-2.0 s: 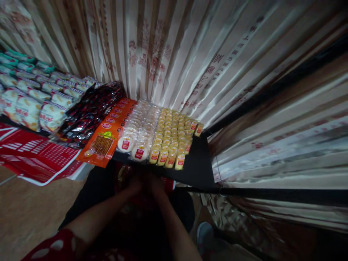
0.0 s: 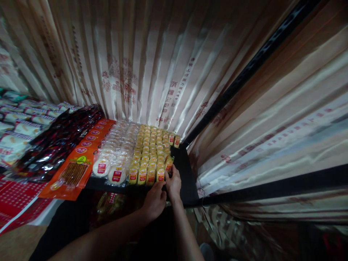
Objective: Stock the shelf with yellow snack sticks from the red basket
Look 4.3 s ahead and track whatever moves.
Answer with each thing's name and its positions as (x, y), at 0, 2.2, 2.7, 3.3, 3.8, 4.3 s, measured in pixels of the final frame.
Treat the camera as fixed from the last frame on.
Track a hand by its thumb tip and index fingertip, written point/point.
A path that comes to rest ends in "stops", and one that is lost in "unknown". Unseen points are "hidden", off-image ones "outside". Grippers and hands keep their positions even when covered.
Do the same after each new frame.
right hand: (167, 170)/(171, 164) (148, 200)/(148, 197) (134, 202)/(133, 202) (134, 204)/(133, 207) (135, 207)/(133, 206) (140, 207)/(140, 199)

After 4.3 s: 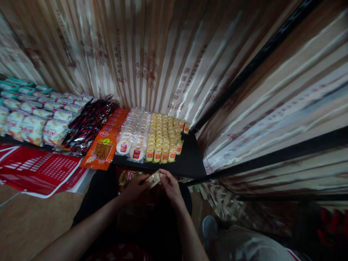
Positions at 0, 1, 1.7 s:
yellow snack stick packet: (154, 179) (168, 173) (180, 168)
left hand: (150, 183)/(153, 178) (165, 177)/(168, 177) (177, 175)/(175, 171)
right hand: (160, 175)/(159, 171) (176, 174)/(172, 170) (180, 172)/(180, 168)

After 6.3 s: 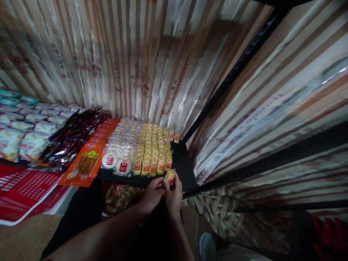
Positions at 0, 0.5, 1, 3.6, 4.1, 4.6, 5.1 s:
yellow snack stick packet: (170, 177) (170, 167) (169, 166) (169, 170) stops
yellow snack stick packet: hidden hidden hidden hidden hidden (127, 198) (134, 193)
left hand: (164, 191)/(166, 179) (161, 185)/(164, 174) (160, 186)/(165, 177) (122, 196)/(121, 195) (128, 195)/(128, 190) (123, 199)/(129, 194) (131, 192)/(136, 190)
right hand: (167, 180)/(174, 172) (168, 169)/(173, 162) (167, 166)/(173, 161) (121, 204)/(119, 200) (129, 195)/(130, 191) (133, 199)/(135, 190) (142, 192)/(145, 181)

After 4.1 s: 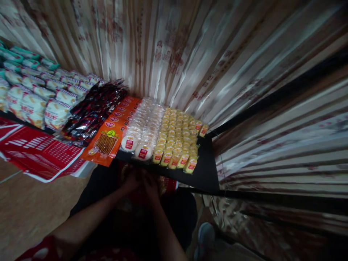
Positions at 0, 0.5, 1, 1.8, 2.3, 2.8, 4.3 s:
yellow snack stick packet: hidden (145, 186) (156, 187) (212, 173) (213, 142) (204, 131) (202, 130)
left hand: (144, 180)/(144, 175) (142, 187)/(147, 182) (154, 187)/(158, 184) (210, 177)/(210, 172) (213, 141)/(217, 138) (199, 133)/(200, 135) (200, 133)/(204, 134)
right hand: (145, 179)/(145, 175) (152, 189)/(153, 179) (167, 190)/(168, 176) (213, 181)/(212, 172) (215, 146)/(213, 143) (205, 135)/(204, 136) (200, 133)/(202, 128)

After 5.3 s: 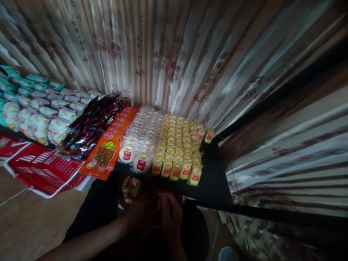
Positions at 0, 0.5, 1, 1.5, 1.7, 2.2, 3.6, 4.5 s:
yellow snack stick packet: hidden hidden hidden (143, 197) (146, 199) (165, 205) (226, 168) hidden

